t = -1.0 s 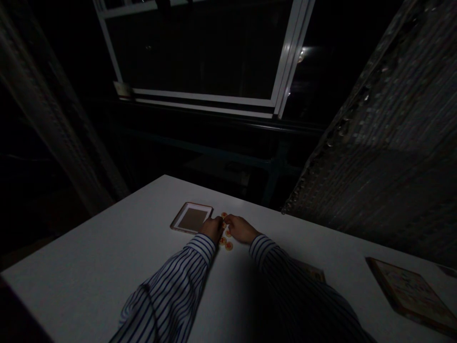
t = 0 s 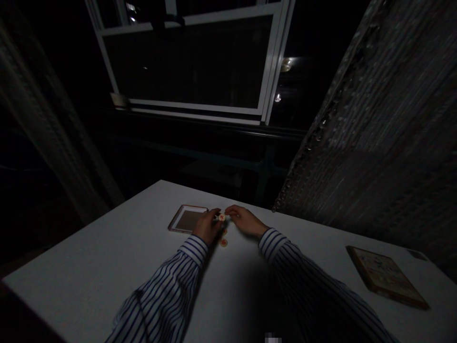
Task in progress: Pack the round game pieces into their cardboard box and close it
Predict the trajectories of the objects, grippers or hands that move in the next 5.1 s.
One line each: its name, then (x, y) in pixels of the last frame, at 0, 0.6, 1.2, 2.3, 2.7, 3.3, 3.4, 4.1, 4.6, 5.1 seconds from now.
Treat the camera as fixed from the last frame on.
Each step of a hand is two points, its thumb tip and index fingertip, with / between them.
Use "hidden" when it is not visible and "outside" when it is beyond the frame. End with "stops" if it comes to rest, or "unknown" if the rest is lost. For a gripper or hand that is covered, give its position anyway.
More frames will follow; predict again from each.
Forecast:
round wooden game piece with red character: (222, 217) (234, 222) (253, 235) (281, 250) (291, 245) (300, 246) (303, 247) (305, 247) (306, 249) (307, 252)
left hand: (221, 221)/(221, 210) (233, 226)/(232, 213) (252, 239)/(251, 226) (281, 254)/(279, 239) (290, 249)/(290, 235) (299, 251)/(301, 238) (299, 252)/(301, 238) (306, 253)/(302, 241) (312, 254)/(306, 246) (310, 252)/(303, 250)
right hand: (231, 217)/(224, 212) (256, 218)/(247, 213) (278, 234)/(270, 227) (303, 251)/(293, 243) (310, 247)/(300, 241) (314, 249)/(305, 245) (314, 249)/(305, 246) (313, 249)/(305, 243) (315, 251)/(306, 248) (316, 256)/(308, 253)

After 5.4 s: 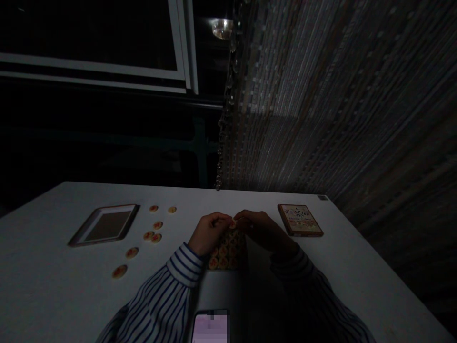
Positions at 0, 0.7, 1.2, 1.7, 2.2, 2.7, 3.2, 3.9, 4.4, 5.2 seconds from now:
round wooden game piece with red character: (233, 224) (232, 219) (232, 219) (234, 217) (236, 223) (241, 229) (241, 232) hidden hidden hidden
left hand: (232, 220)/(234, 221) (230, 217)/(232, 217) (230, 216)/(231, 214) (214, 220)/(215, 218) (209, 234)/(210, 230) (212, 237)/(212, 233) stops
right hand: (239, 225)/(235, 224) (231, 228)/(231, 219) (234, 224)/(231, 216) (237, 223)/(234, 214) (238, 229)/(236, 220) (243, 232)/(240, 227) (243, 236)/(242, 232) (242, 240)/(241, 236) (243, 239)/(244, 237) (246, 238)/(241, 236)

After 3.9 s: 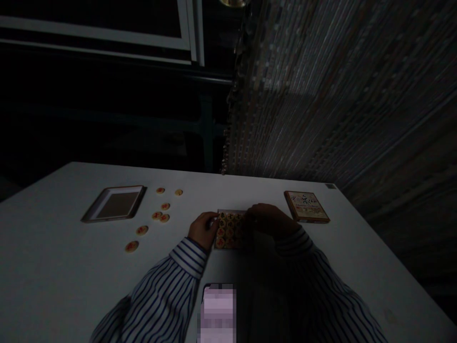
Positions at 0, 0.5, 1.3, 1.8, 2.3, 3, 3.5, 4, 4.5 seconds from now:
right hand: (249, 223)/(248, 219) (250, 222)/(250, 220) (253, 221)/(248, 220) (253, 223)/(250, 222) (252, 223)/(250, 222) (253, 203)/(250, 204) (252, 204)/(250, 205) (251, 205)/(248, 204) (247, 202)/(243, 198)

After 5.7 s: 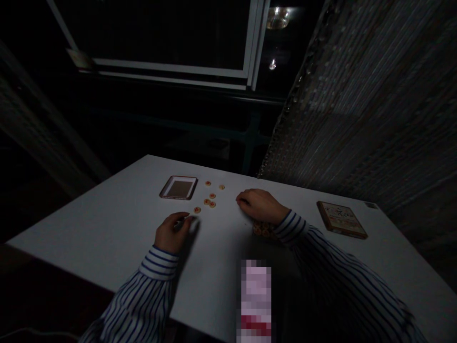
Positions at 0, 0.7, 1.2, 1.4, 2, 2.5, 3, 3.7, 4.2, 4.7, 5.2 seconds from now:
round wooden game piece with red character: hidden (191, 219) (191, 220) (191, 219) (191, 218) (199, 215) (216, 213) (242, 212) (253, 212) (259, 210) (260, 213)
left hand: (191, 218)/(188, 215) (193, 222)/(189, 214) (192, 222)/(191, 215) (192, 222)/(192, 215) (193, 219)/(192, 213) (201, 220)/(198, 210) (217, 217)/(215, 208) (242, 216)/(242, 208) (253, 216)/(252, 209) (260, 215)/(257, 206) (263, 214)/(260, 211)
right hand: (241, 202)/(237, 202) (213, 213)/(209, 213) (205, 225)/(203, 221) (205, 226)/(202, 221) (208, 225)/(202, 219) (216, 221)/(211, 213) (233, 218)/(226, 209) (250, 216)/(243, 210) (258, 212)/(252, 212) (264, 212)/(260, 209) (266, 214)/(260, 214)

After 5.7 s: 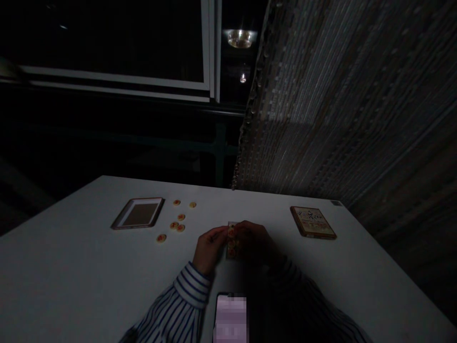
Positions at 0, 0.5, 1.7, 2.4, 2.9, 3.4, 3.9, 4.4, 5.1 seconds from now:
round wooden game piece with red character: (231, 232) (234, 230) (251, 226) (250, 230) hidden hidden hidden hidden hidden
left hand: (228, 231)/(231, 228) (226, 229)/(229, 227) (226, 240)/(227, 236) stops
right hand: (234, 233)/(232, 231) (234, 233)/(232, 229) (251, 230)/(249, 225) (251, 234)/(250, 230) stops

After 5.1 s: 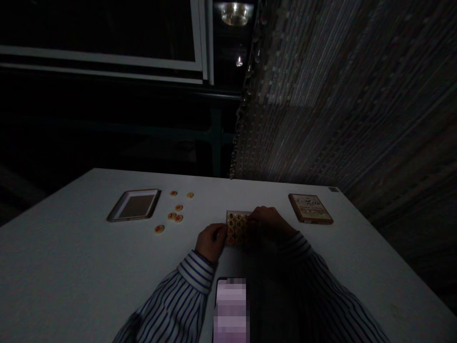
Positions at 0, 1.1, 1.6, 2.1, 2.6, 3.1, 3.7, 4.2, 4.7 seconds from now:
left hand: (225, 229)/(227, 227) (224, 229)/(226, 226) (223, 228)/(224, 228) (215, 232)/(216, 230) (186, 229)/(186, 227) (159, 225)/(160, 223) (158, 227)/(155, 224) (160, 232)/(159, 225) (160, 231)/(160, 223)
right hand: (251, 223)/(250, 220) (255, 210)/(251, 206) (254, 210)/(249, 206) (249, 211)/(243, 207) (237, 206)/(230, 203) (208, 209)/(204, 206) (188, 218)/(183, 218) (173, 229)/(171, 225) (168, 233)/(163, 227)

